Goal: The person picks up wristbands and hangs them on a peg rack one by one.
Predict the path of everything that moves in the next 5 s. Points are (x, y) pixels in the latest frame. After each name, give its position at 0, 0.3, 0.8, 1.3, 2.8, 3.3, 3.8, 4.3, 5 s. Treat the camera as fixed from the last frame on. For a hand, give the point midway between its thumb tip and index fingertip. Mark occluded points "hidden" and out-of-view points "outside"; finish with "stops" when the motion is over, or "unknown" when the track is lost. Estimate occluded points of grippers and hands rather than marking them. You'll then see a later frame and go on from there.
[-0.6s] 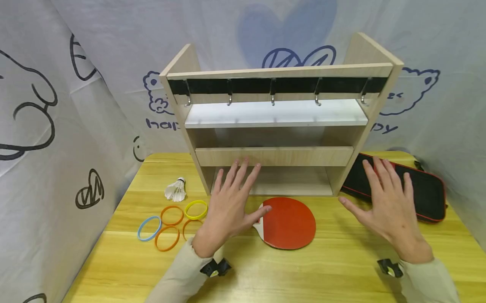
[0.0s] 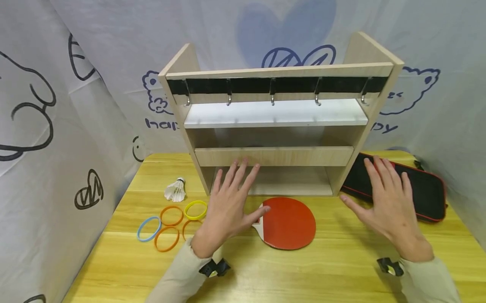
yellow wristband: (196, 210) (196, 210) (196, 210) hidden (199, 209) (200, 208) (203, 210) (205, 205) (206, 171)
right hand: (346, 176) (347, 172) (345, 165) (344, 159) stops

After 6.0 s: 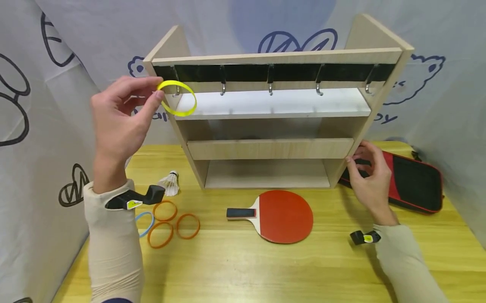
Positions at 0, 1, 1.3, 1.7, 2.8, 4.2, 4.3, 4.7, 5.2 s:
orange wristband: (188, 226) (188, 226) (188, 226) (188, 226) (188, 226) (190, 226) (190, 225) (192, 224) (219, 205)
left hand: (165, 92) (171, 129) (190, 156) (203, 185) (198, 211) (195, 214) (195, 217) (196, 218) (211, 200)

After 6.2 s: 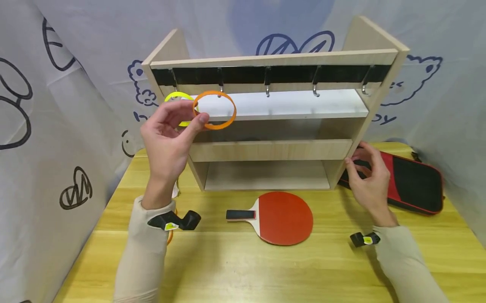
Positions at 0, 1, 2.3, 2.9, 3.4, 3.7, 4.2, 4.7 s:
left hand: (204, 113) (207, 116) (191, 174) (178, 189) (168, 201) (165, 204) stops

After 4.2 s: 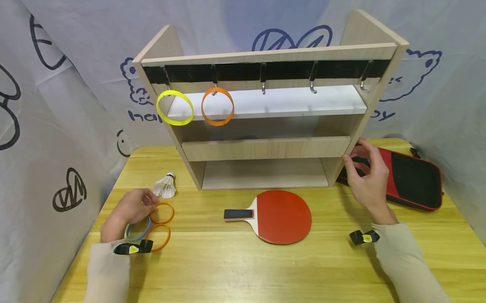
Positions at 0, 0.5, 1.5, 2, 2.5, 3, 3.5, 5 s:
orange wristband: (162, 213) (163, 214) (175, 209) (204, 197) (235, 175) (248, 135) (256, 105) (264, 106)
left hand: (159, 203) (160, 203) (170, 200) (193, 191) (216, 174) (227, 143) (235, 119) (238, 149)

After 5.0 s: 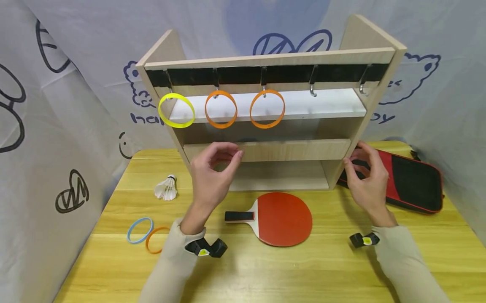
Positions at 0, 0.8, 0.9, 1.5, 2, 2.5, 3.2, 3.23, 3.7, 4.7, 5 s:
orange wristband: (158, 240) (158, 240) (158, 240) (158, 240) (158, 240) (158, 240) (159, 241) (159, 241) (159, 240) (191, 231) (201, 222)
left hand: (239, 151) (224, 181) (222, 185) (201, 198) (189, 207) (181, 220) (178, 226) (178, 226) (178, 226) (192, 217) (202, 213)

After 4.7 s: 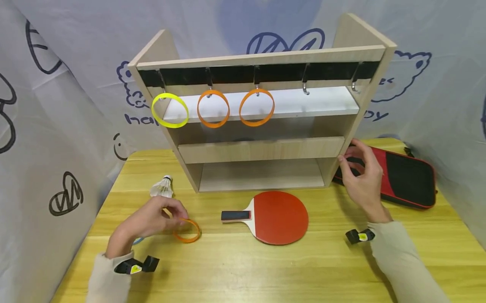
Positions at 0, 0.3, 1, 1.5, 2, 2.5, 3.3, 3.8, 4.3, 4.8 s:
orange wristband: (187, 231) (196, 222) (249, 193) (269, 162) (295, 131) (307, 109) (298, 107) stops
left hand: (188, 218) (198, 213) (240, 191) (253, 163) (276, 140) (287, 121) (284, 115) (282, 141) (274, 167) (253, 182)

